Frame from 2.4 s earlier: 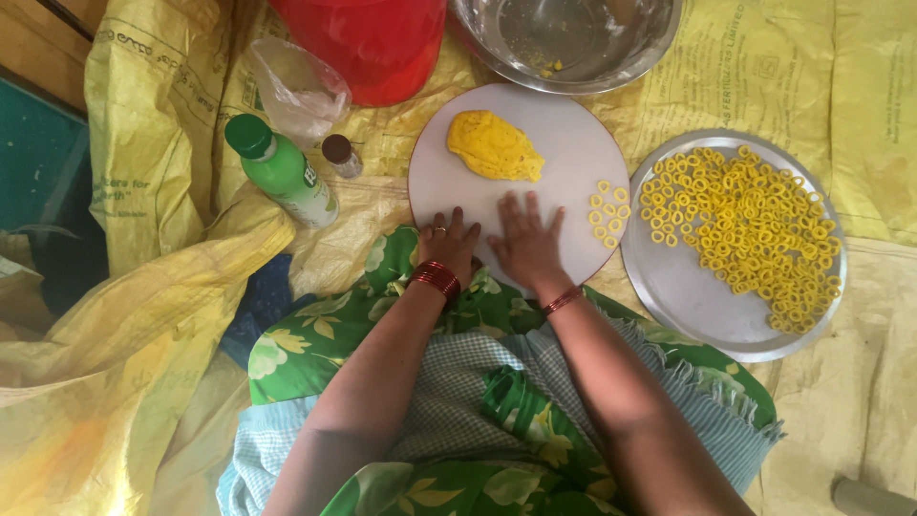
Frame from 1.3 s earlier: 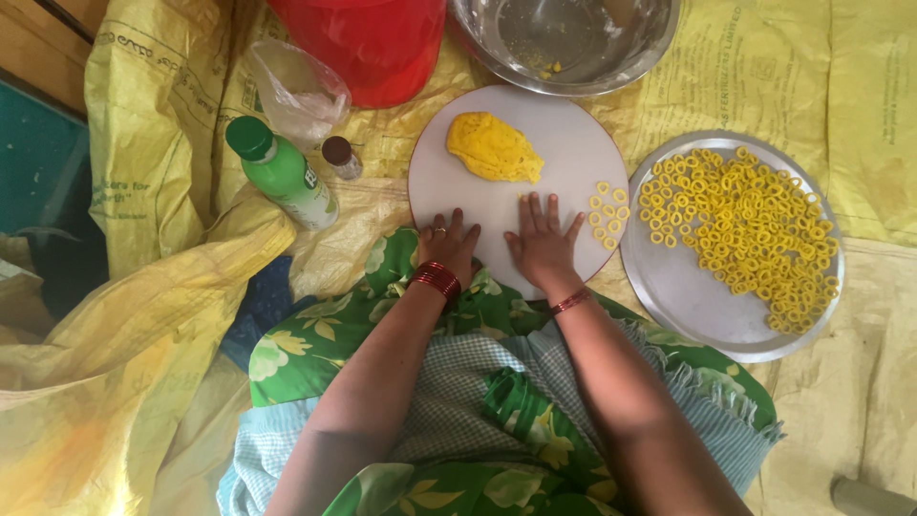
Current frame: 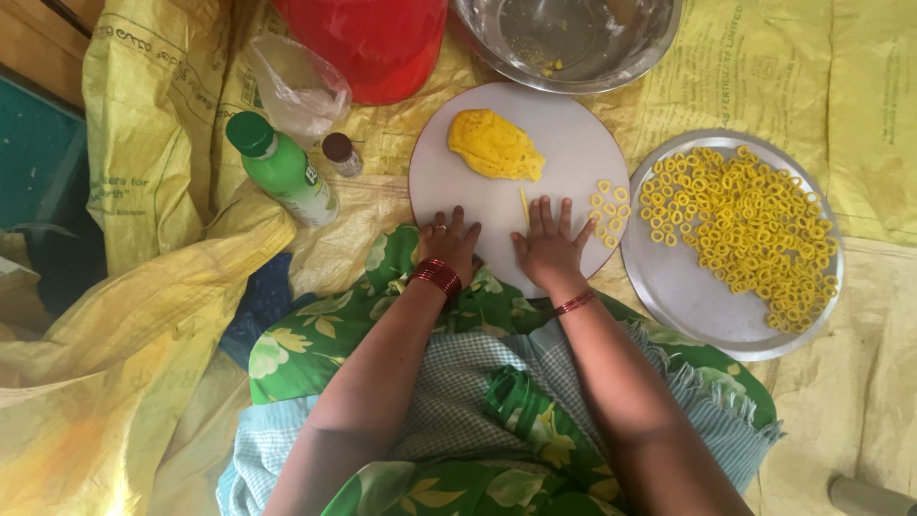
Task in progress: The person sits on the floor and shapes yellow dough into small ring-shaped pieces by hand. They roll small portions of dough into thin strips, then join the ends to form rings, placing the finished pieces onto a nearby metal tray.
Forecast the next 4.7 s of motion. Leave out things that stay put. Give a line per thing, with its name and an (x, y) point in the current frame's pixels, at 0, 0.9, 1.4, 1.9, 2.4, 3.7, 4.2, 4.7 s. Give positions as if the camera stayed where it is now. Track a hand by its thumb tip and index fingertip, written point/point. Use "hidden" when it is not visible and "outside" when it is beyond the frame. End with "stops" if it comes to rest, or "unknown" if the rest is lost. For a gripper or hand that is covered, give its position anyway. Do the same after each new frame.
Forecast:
left hand: (478, 264)/(476, 224) (480, 264)/(476, 226) (480, 266)/(476, 226) (480, 267)/(477, 227) (477, 265)/(477, 227) (479, 265)/(479, 227) (471, 205)/(476, 200) (452, 196)/(458, 198)
right hand: (513, 236)/(536, 199) (502, 251)/(531, 214) (508, 253)/(538, 217) (510, 254)/(542, 218) (510, 228)/(537, 191) (486, 247)/(496, 206) (493, 237)/(509, 200) (500, 233)/(519, 197)

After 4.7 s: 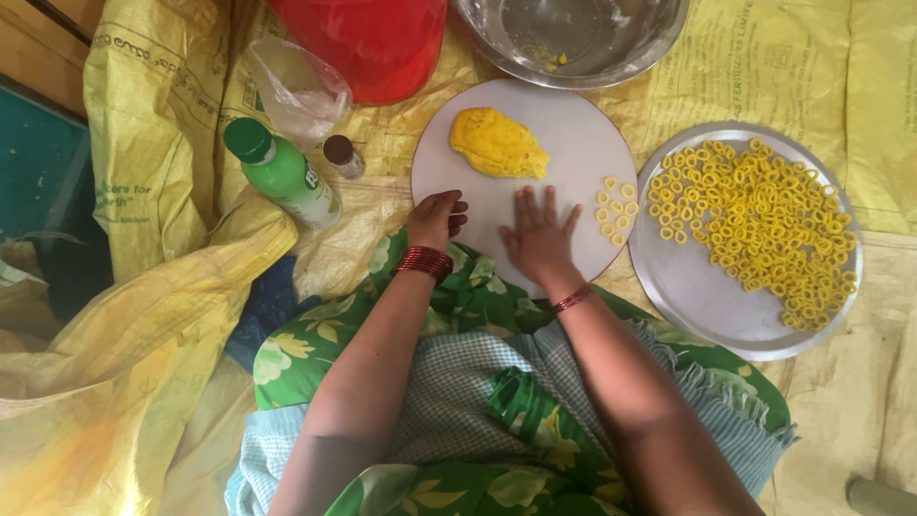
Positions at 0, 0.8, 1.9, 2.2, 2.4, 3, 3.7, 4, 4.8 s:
yellow dough strip / ring: hidden hidden hidden hidden hidden hidden (513, 207) (490, 202) (500, 202)
left hand: (452, 195)/(459, 196) (463, 202)/(462, 194) (466, 237)/(450, 223) (466, 246)/(450, 230) stops
right hand: (502, 231)/(520, 193) (476, 241)/(488, 199) (494, 230)/(512, 190) (478, 244)/(491, 201) (489, 233)/(505, 193) (496, 231)/(513, 190) (517, 224)/(545, 185) (477, 253)/(487, 209) (482, 261)/(495, 214)

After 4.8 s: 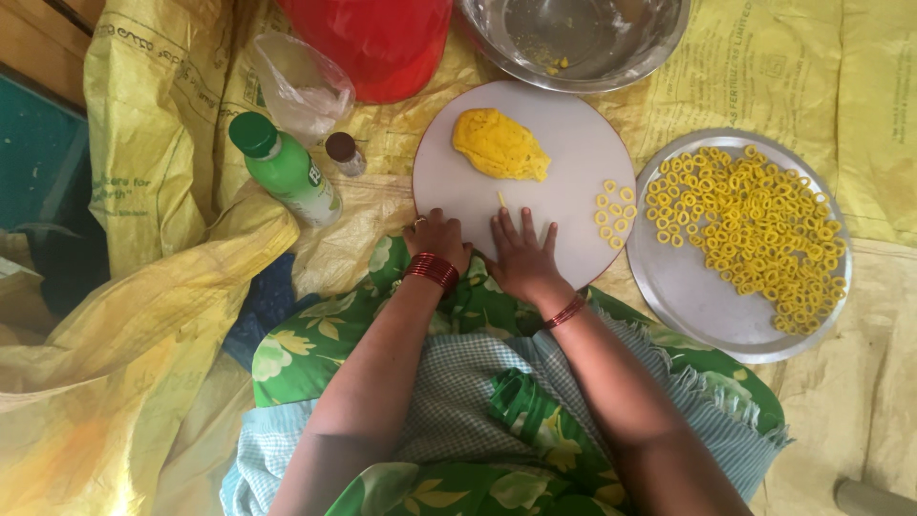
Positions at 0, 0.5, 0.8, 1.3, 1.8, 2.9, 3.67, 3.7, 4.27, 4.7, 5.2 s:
yellow dough strip / ring: (503, 204) (540, 211) (514, 209) (512, 208) (514, 210) (540, 207) (518, 221) (516, 225) (503, 225) (505, 230) (504, 234)
left hand: (469, 246)/(451, 230) (468, 244)/(451, 228) (467, 245)/(450, 229) (467, 245)/(451, 229) (467, 244)/(451, 227) (466, 244)/(450, 229) (464, 245)/(448, 227) (464, 245)/(448, 228) (469, 233)/(464, 228) (486, 244)/(496, 222) (497, 232)/(496, 226)
right hand: (484, 261)/(498, 215) (525, 248)/(559, 207) (491, 270)/(516, 224) (490, 271)/(513, 226) (494, 276)/(516, 228) (526, 252)/(558, 218) (499, 285)/(514, 245) (497, 290)/(509, 251) (512, 237)/(520, 237) (512, 231)/(509, 231) (511, 230)/(505, 233)

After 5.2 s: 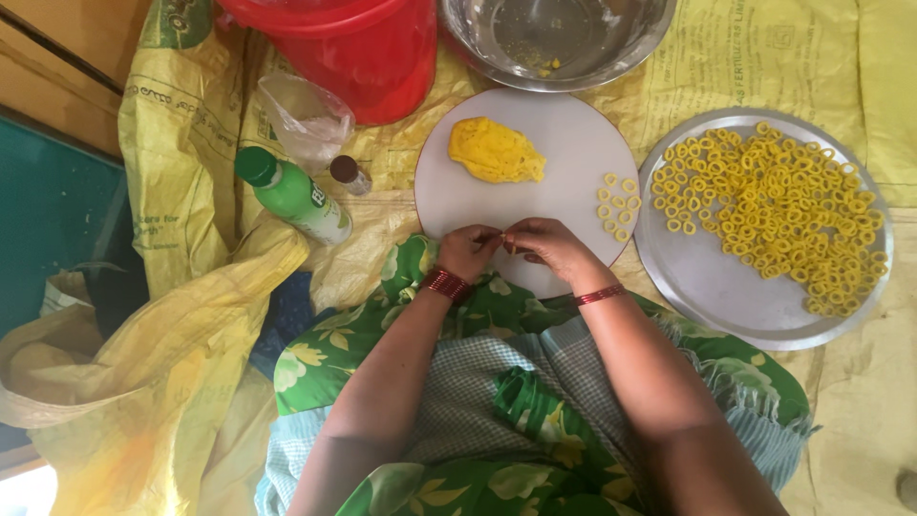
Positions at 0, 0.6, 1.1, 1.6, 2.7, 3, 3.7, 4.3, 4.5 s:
yellow dough strip / ring: (506, 239) (486, 235) (488, 223) (491, 218) (498, 230) (495, 230) (490, 230) (495, 235) (502, 231)
left hand: (499, 239)/(498, 232) (469, 216)/(479, 217) (473, 217)/(481, 214) (480, 222)/(483, 214) (491, 236)/(494, 233) (491, 236)/(495, 234) (479, 223)/(485, 224) (484, 229)/(490, 225) (488, 230)/(496, 234)
right hand: (511, 235)/(508, 239) (508, 246)/(502, 226) (499, 233)/(496, 220) (503, 230)/(500, 221) (503, 236)/(494, 225) (503, 236)/(498, 228) (515, 226)/(512, 224) stops

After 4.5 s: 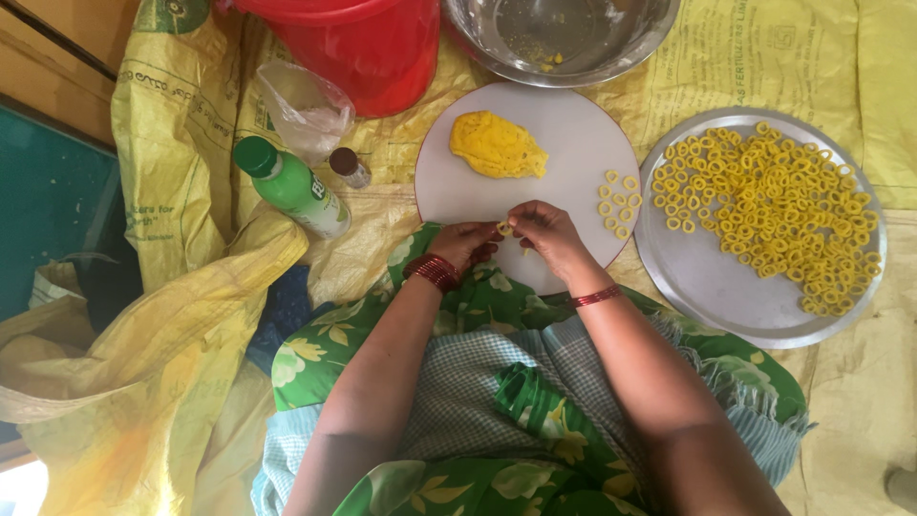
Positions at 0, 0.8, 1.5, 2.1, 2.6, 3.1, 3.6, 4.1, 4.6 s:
yellow dough strip / ring: (504, 228) (497, 227) (522, 214) (587, 224) (592, 223) (599, 223) stops
short yellow dough strip / ring: (523, 252) (523, 252) (523, 252) (523, 252) (523, 252) (523, 252) (519, 243) (499, 227) (495, 215)
left hand: (491, 227)/(498, 230) (488, 224)/(496, 229) (482, 222)/(493, 227) (477, 225)/(487, 228) (479, 228)/(487, 231) (472, 228)/(472, 224) (448, 270)/(454, 247) (460, 247)/(472, 222) (495, 231)/(493, 221)
right hand: (513, 222)/(512, 219) (517, 212)/(503, 226) (530, 220)/(529, 214) (603, 213)/(600, 213) (577, 232)/(582, 230) (581, 217)/(574, 216) (540, 249)/(528, 240) (512, 237)/(509, 225) (521, 213)/(518, 200)

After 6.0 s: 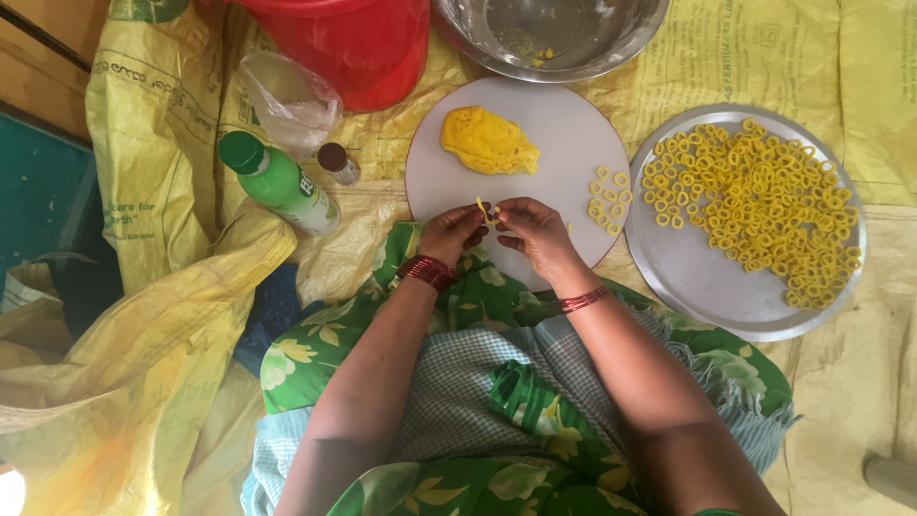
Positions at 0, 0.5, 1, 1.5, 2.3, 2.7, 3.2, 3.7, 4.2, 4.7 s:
short yellow dough strip / ring: (484, 212) (489, 217) (490, 220) (500, 225) (495, 227) (489, 218) (499, 216) stops
left hand: (478, 214)/(485, 209) (484, 224)/(488, 220) (486, 227)/(490, 228) (488, 229)/(494, 230) (481, 223)/(487, 224) (475, 217)/(482, 216) (485, 225)/(490, 220) stops
right hand: (505, 215)/(501, 209) (501, 224)/(496, 216) (500, 220)/(491, 215) (502, 226)/(494, 224) (527, 218)/(514, 210) (509, 217)/(503, 218) stops

